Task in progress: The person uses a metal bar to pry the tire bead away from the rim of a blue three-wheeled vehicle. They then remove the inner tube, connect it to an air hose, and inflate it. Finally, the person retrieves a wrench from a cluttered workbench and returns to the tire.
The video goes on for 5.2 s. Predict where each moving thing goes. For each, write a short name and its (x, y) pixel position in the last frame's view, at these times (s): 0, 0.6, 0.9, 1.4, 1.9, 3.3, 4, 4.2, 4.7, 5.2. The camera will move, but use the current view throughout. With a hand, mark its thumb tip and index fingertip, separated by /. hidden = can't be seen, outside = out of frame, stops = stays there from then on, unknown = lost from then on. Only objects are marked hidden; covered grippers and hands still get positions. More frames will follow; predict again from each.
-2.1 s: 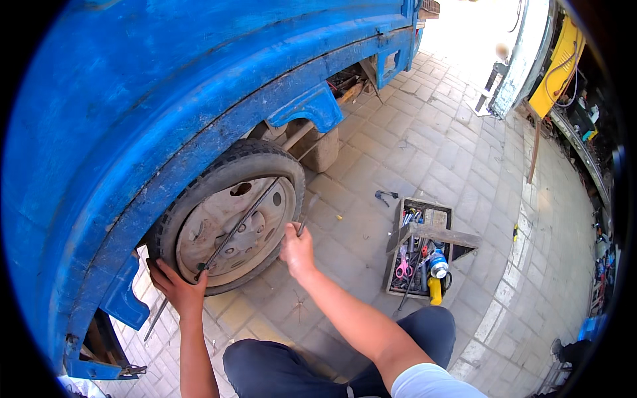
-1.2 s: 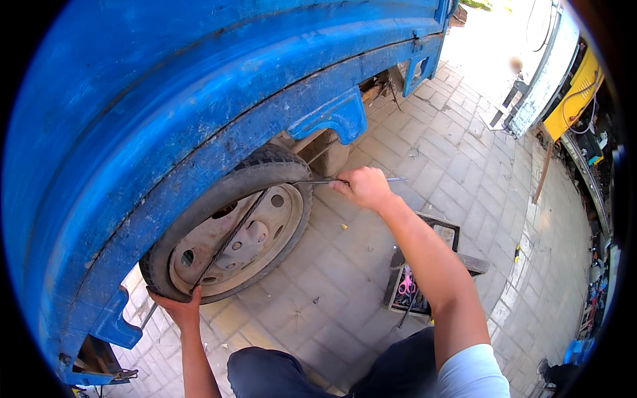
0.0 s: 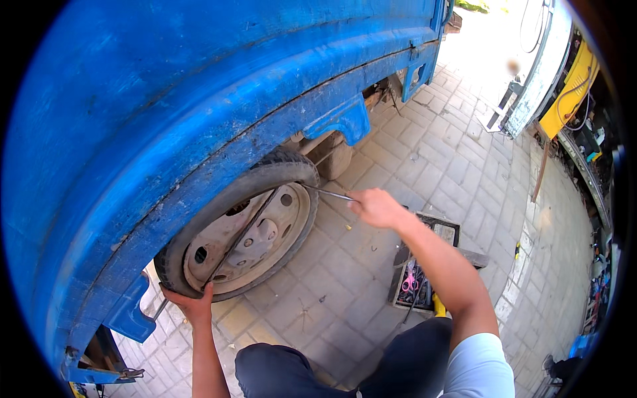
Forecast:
metal tire lever: (346, 197) (353, 216) (340, 232) (370, 189) (353, 168) (327, 235) (307, 216) (310, 218) (304, 223) (318, 250)
metal tire lever: (240, 237) (241, 239) (240, 237) (239, 237) (243, 244) (251, 239) (228, 263) (216, 270) (245, 246) (228, 255)
wheel with black tire: (242, 230) (241, 231) (241, 228) (239, 230) (247, 238) (262, 241) (244, 251) (235, 255) (252, 229) (242, 232)
left hand: (206, 285)/(159, 284) (210, 285)/(160, 286) (208, 283)/(160, 283) (209, 284)/(160, 284) (208, 290)/(160, 292) (225, 277)/(213, 273) (206, 278)/(185, 258) (191, 250)/(185, 228) (182, 246)/(158, 224) (167, 279)/(156, 259)
right hand: (348, 206)/(352, 202) (363, 222)/(362, 219) (346, 238)/(345, 240) (378, 192)/(394, 193) (361, 169)/(378, 165) (326, 244)/(326, 258) (305, 223)/(304, 242) (303, 227)/(300, 247) (299, 233)/(294, 252) (316, 264)/(315, 274)

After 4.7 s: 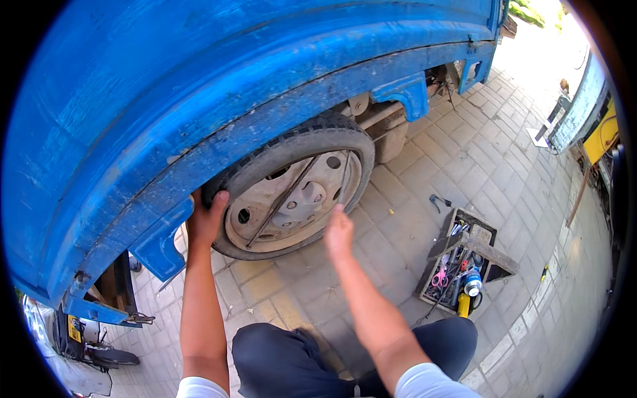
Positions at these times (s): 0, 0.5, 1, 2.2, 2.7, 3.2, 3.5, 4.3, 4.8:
metal tire lever: (341, 197) (350, 227) (382, 165) (338, 193) (396, 156) (394, 166) (383, 153) (370, 172) (414, 162)
metal tire lever: (283, 200) (263, 212) (270, 204) (264, 271) stops
left hand: (218, 197)/(198, 176) (196, 230)/(188, 211) (213, 177)/(196, 168) (206, 211)/(194, 196) (207, 214)/(194, 200) (191, 206)/(189, 199) (197, 207)/(191, 198) (203, 217)/(200, 202) (198, 239)/(198, 221)
right hand: (335, 206)/(326, 224) (346, 241)/(342, 252) (391, 167)/(406, 176) (340, 200)/(346, 217) (396, 166)/(411, 167) (401, 170)/(413, 179) (388, 153)/(404, 161) (368, 182)/(381, 185) (413, 167)/(428, 167)

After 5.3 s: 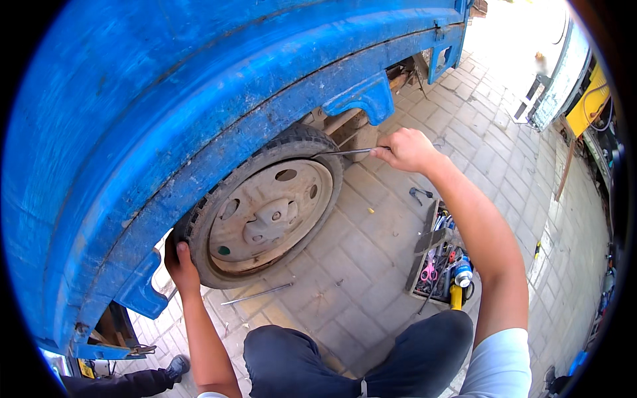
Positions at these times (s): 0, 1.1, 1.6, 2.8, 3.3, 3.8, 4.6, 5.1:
metal tire lever: (366, 150) (290, 239) (377, 178) (334, 201) (362, 290) (369, 278) (383, 267) (383, 267)
wheel with black tire: (265, 211) (266, 214) (262, 213) (268, 210) (263, 209) (264, 206) (260, 201) (257, 201)
left hand: (180, 242)/(180, 229) (190, 239)/(185, 224) (182, 263)/(176, 243) (209, 282)/(196, 265) (174, 238)/(176, 225) (170, 266)/(185, 252) (219, 280)/(226, 274) (287, 258)/(285, 258)
right hand: (372, 153)/(384, 155) (298, 250)/(305, 261) (385, 181)/(396, 183) (339, 204)/(347, 202) (371, 291)/(371, 286) (348, 282)/(355, 273) (304, 261)/(304, 258) (302, 267)/(301, 264)

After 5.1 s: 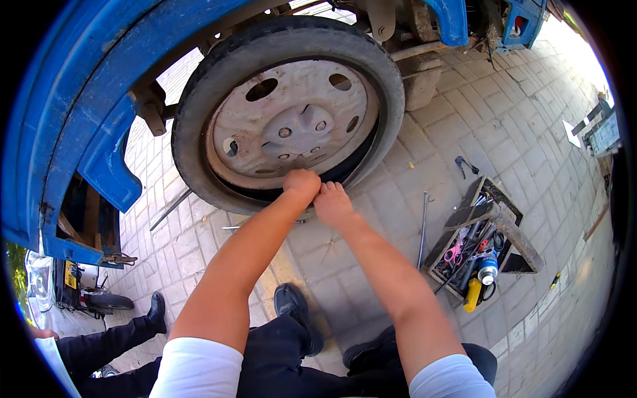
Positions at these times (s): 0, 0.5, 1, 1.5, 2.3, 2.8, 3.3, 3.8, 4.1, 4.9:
wheel with black tire: (291, 118) (293, 117) (293, 116) (294, 117) (299, 123) (308, 115) (306, 117) (303, 124) (301, 120) (306, 118)
black rubber inner tube: hidden hidden hidden hidden hidden hidden hidden (321, 188) (313, 189) (321, 203)
left hand: (308, 189)/(306, 189) (299, 186)/(297, 187) (302, 190)/(295, 192) (174, 176)/(196, 164) (230, 191)/(241, 187) (261, 212)/(257, 202) (288, 208)/(283, 201) (298, 219)/(292, 209) (295, 220)/(290, 211) (212, 205)/(206, 201)
right hand: (321, 203)/(321, 201) (318, 200)/(314, 197) (316, 198)/(314, 195) (341, 178)/(339, 167) (317, 202)/(317, 196) (345, 184)/(347, 179) (366, 162)/(369, 155) (308, 192)/(322, 179) (305, 196)/(316, 189) (318, 215)/(328, 200)

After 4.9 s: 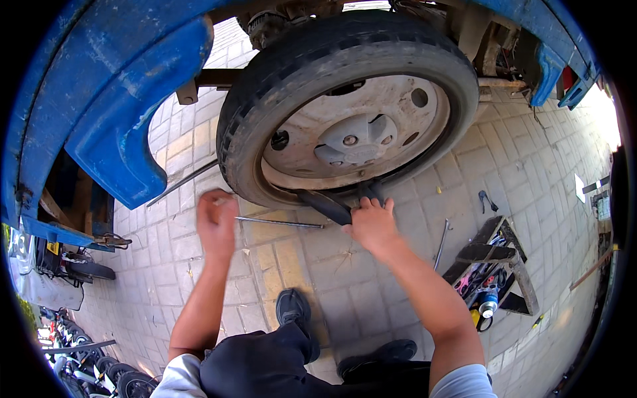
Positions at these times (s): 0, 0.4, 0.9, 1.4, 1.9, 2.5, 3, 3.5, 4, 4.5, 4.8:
black rubber inner tube: (348, 214) (385, 209) (377, 237) (415, 214) (425, 242) (431, 212) (430, 250) (444, 183) (460, 208) (421, 174) (395, 180)
left hand: (236, 202)/(226, 194) (239, 175)/(234, 140) (242, 183)/(240, 153) (239, 180)/(231, 145) (243, 179)/(233, 147) (243, 166)/(233, 135) (246, 186)/(236, 152) (246, 179)/(228, 143) (248, 186)/(235, 157) (229, 176)/(223, 137) (233, 179)/(224, 143)
right hand: (344, 226)/(356, 212) (328, 205)/(334, 198) (353, 243)/(359, 234) (345, 208)/(350, 196) (368, 274)/(378, 261) (341, 206)/(343, 195) (366, 263)/(374, 257) (354, 202)/(357, 195) (387, 277)/(397, 274) (343, 209)/(353, 193) (327, 228)/(335, 229)

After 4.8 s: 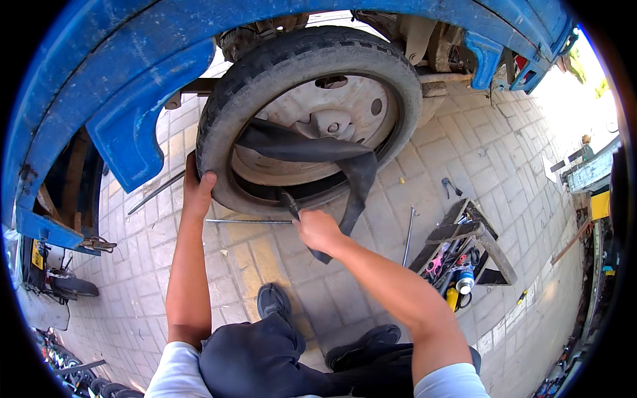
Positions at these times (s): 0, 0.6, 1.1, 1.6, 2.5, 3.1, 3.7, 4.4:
wheel with black tire: (312, 124) (317, 124) (311, 123) (314, 123) (314, 125) (305, 128) (351, 130) (351, 130)
black rubber inner tube: (358, 174) (330, 242) (320, 245) (303, 245) (314, 240) (321, 246) stops
left hand: (213, 175)/(203, 147) (225, 190)/(213, 158) (234, 196)/(220, 167) (238, 193)/(226, 170) (233, 191)/(223, 167) (223, 198)/(217, 179) (373, 204)/(390, 217) (557, 312)/(550, 292)
right hand: (298, 221)/(306, 222) (345, 259)/(352, 228) (269, 241)/(272, 232) (255, 176)/(264, 176) (254, 174)/(259, 180) (343, 197)/(350, 201) (382, 245)/(385, 219) (501, 293)/(492, 266)

